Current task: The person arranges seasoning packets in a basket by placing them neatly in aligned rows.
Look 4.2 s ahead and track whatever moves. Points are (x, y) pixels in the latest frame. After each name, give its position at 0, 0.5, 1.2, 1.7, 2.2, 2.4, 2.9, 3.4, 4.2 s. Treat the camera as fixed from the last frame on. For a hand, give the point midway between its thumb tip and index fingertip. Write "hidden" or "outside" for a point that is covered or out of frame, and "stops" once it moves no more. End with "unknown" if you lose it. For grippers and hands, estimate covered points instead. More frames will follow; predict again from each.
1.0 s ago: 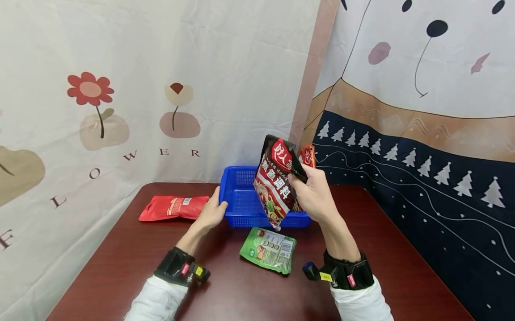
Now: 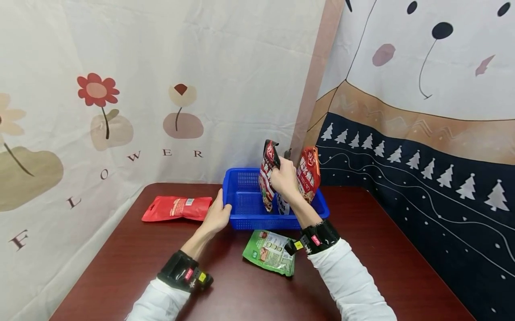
black and red seasoning packet: (267, 176) (268, 183) (268, 187) (267, 188) (266, 188) (266, 189) (267, 190) (268, 198) (266, 189)
right hand: (275, 169) (273, 178) (276, 178) (274, 177) (274, 179) (274, 179) (274, 177) (274, 169) (275, 181)

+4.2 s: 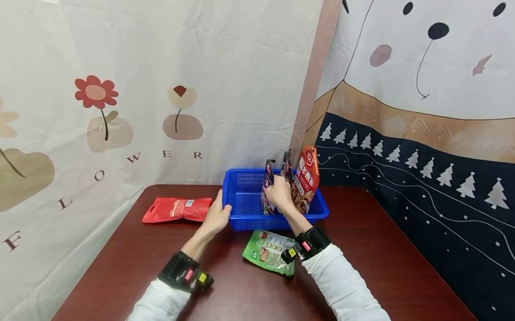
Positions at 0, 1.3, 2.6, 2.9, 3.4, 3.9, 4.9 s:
left hand: (224, 197) (225, 196) (224, 196) (225, 196) (203, 187) (174, 183) (187, 203)
right hand: (275, 182) (274, 184) (265, 166) (256, 168) (245, 179) (235, 209) (238, 221)

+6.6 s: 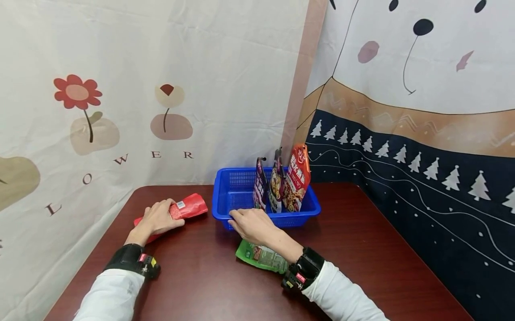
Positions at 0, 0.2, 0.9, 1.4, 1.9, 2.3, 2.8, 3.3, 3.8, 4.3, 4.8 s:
bright red pouch: (175, 211) (174, 208) (191, 190) (217, 184) (224, 186) (224, 191) (227, 196) (229, 199) (229, 199) (235, 172) (232, 158)
left hand: (178, 214) (177, 210) (198, 188) (222, 186) (227, 188) (230, 192) (237, 198) (240, 200) (241, 199) (232, 176) (200, 160)
right hand: (229, 222) (229, 222) (229, 222) (228, 222) (243, 195) (267, 172) (257, 181) (255, 194) (256, 193) (269, 177) (272, 173)

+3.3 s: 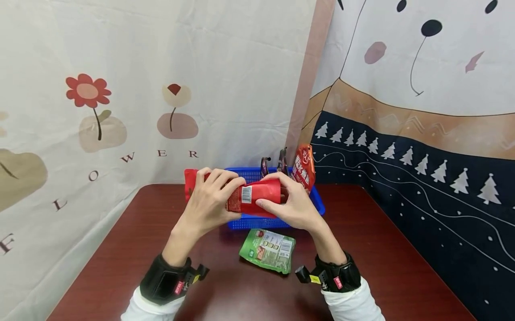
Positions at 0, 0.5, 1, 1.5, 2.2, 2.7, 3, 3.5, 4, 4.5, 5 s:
bright red pouch: (236, 193) (236, 194) (243, 168) (240, 155) (227, 160) (226, 160) (225, 160) (220, 159) (228, 162) (241, 173) (243, 175)
left hand: (245, 199) (245, 198) (237, 174) (206, 158) (237, 174) (235, 173) (234, 173) (231, 172) (231, 172) (236, 175) (235, 179)
right hand: (260, 192) (261, 192) (274, 176) (277, 172) (264, 180) (262, 181) (261, 182) (262, 178) (266, 174) (266, 174) (265, 178)

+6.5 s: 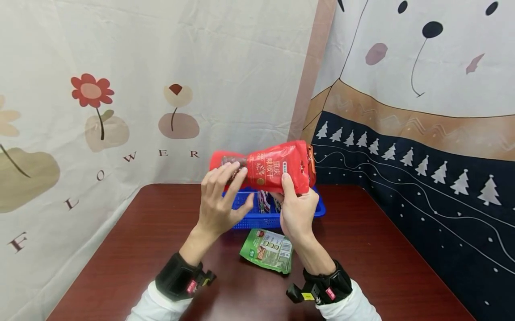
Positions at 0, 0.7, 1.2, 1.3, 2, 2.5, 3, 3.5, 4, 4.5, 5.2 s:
bright red pouch: (262, 169) (280, 158) (281, 159) (281, 159) (275, 159) (247, 159) (239, 166) (241, 173) (242, 174) (242, 175) (243, 168)
left hand: (249, 181) (221, 177) (222, 194) (224, 196) stops
right hand: (287, 169) (303, 163) (302, 164) (302, 165) (286, 163) (258, 161) (247, 160) (247, 168) (247, 170) (247, 170) (244, 161)

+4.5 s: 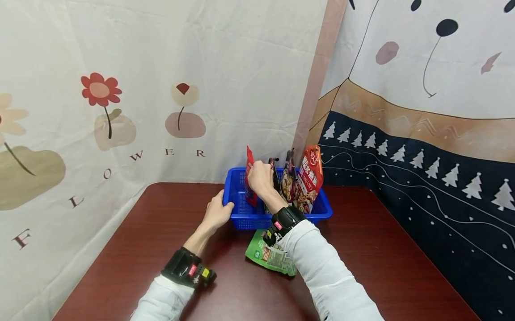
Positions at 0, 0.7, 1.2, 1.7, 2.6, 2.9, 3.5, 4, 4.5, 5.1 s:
right hand: (253, 170) (250, 161) (243, 152) (241, 161) (264, 229) (277, 243) (284, 245) (282, 248) (284, 253) (288, 252)

